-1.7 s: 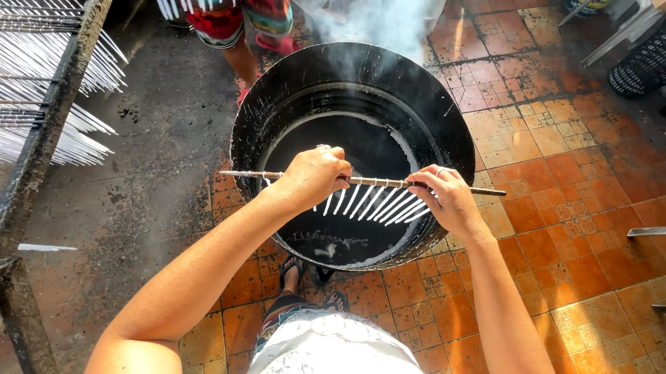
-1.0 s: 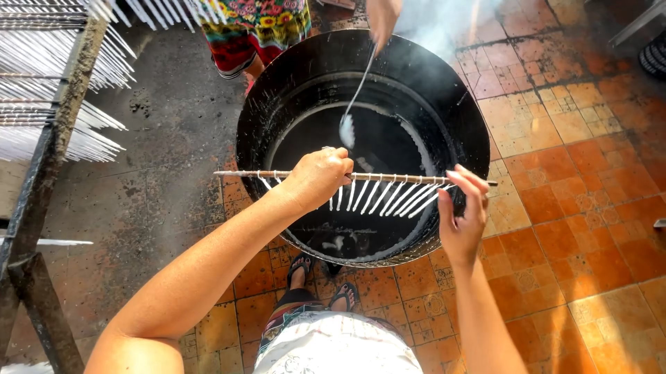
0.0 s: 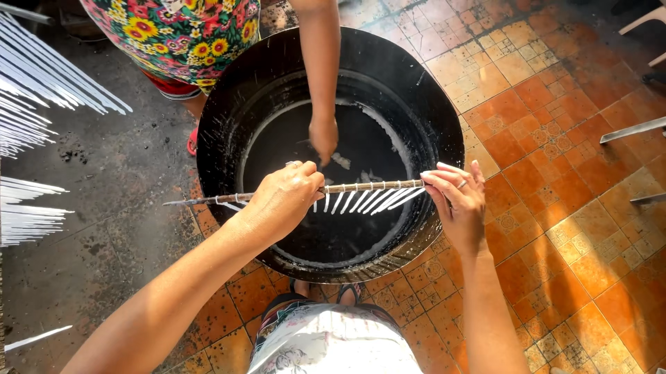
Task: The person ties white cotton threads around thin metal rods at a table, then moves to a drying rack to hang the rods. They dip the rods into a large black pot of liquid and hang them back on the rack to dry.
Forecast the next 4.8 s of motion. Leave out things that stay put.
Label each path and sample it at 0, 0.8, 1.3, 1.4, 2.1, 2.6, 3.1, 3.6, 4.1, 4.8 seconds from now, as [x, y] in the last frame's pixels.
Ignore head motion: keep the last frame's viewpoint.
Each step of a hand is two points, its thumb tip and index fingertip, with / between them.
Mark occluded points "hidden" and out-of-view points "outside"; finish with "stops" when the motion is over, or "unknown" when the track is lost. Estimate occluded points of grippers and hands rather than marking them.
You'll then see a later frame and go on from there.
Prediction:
thin rod with hanging white wax-coated threads: [323, 191] [331, 197] [336, 215] [334, 218] [316, 168] [324, 181] [333, 200] [334, 201] [325, 168] [330, 168]
left hand: [323, 192]/[324, 188] [331, 195]/[327, 192] [330, 221]/[326, 216] [329, 219]/[324, 218] [308, 171]/[311, 169] [312, 187]/[318, 184] [320, 205]/[326, 205] [323, 208]/[326, 211] [318, 172]/[317, 172] [325, 172]/[322, 165]
right hand: [428, 185]/[423, 175] [392, 203]/[387, 186] [408, 234]/[405, 233] [385, 242]/[381, 249] [378, 239]/[386, 256] [385, 235]/[391, 249] [389, 225]/[394, 240] [388, 224]/[391, 238] [386, 224]/[387, 238] [379, 167]/[375, 153]

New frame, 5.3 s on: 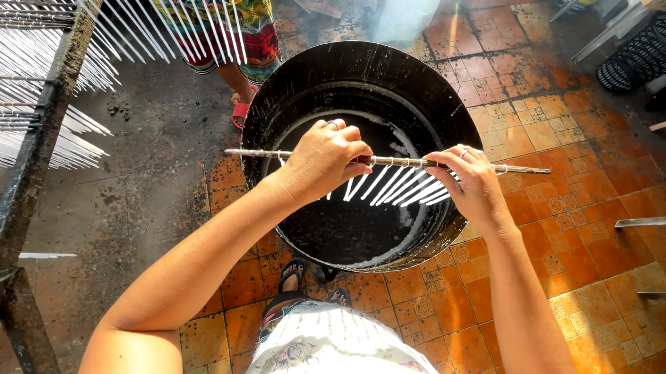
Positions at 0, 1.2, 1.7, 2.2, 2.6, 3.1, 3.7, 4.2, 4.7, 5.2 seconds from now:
thin rod with hanging white wax-coated threads: [385, 164] [340, 141] [340, 192] [344, 196] [346, 171] [362, 153] [385, 156] [384, 166] [391, 179] [388, 185]
left hand: [368, 164]/[365, 154] [331, 145]/[328, 142] [332, 197]/[331, 197] [334, 200]/[333, 201] [339, 175]/[336, 173] [348, 156]/[345, 152] [369, 154]/[362, 148] [366, 167]/[360, 158] [371, 180]/[363, 171] [352, 189]/[352, 175]
right hand: [430, 170]/[427, 158] [385, 249]/[386, 244] [398, 276]/[396, 264] [398, 298]/[395, 284] [383, 244]/[381, 241] [378, 239]/[375, 227] [498, 171]/[498, 158] [487, 178]/[493, 159] [455, 189]/[456, 175] [442, 193]/[443, 180]

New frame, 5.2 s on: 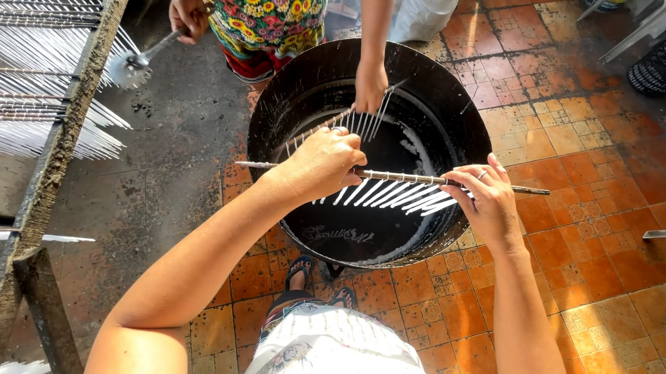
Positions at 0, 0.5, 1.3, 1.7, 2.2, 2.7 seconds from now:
thin rod with hanging white wax-coated threads: [390, 179] [383, 187] [349, 142] [342, 175] [344, 197] [356, 171]
left hand: [356, 182]/[357, 168] [361, 190]/[363, 174] [345, 144]/[347, 144] [342, 176]/[345, 175] [342, 204]/[351, 193] [362, 156]/[357, 171]
right hand: [443, 188]/[444, 176] [432, 196]/[435, 186] [391, 241]/[397, 226] [398, 241]/[402, 230] [398, 226]/[399, 222] [388, 236]/[389, 233]

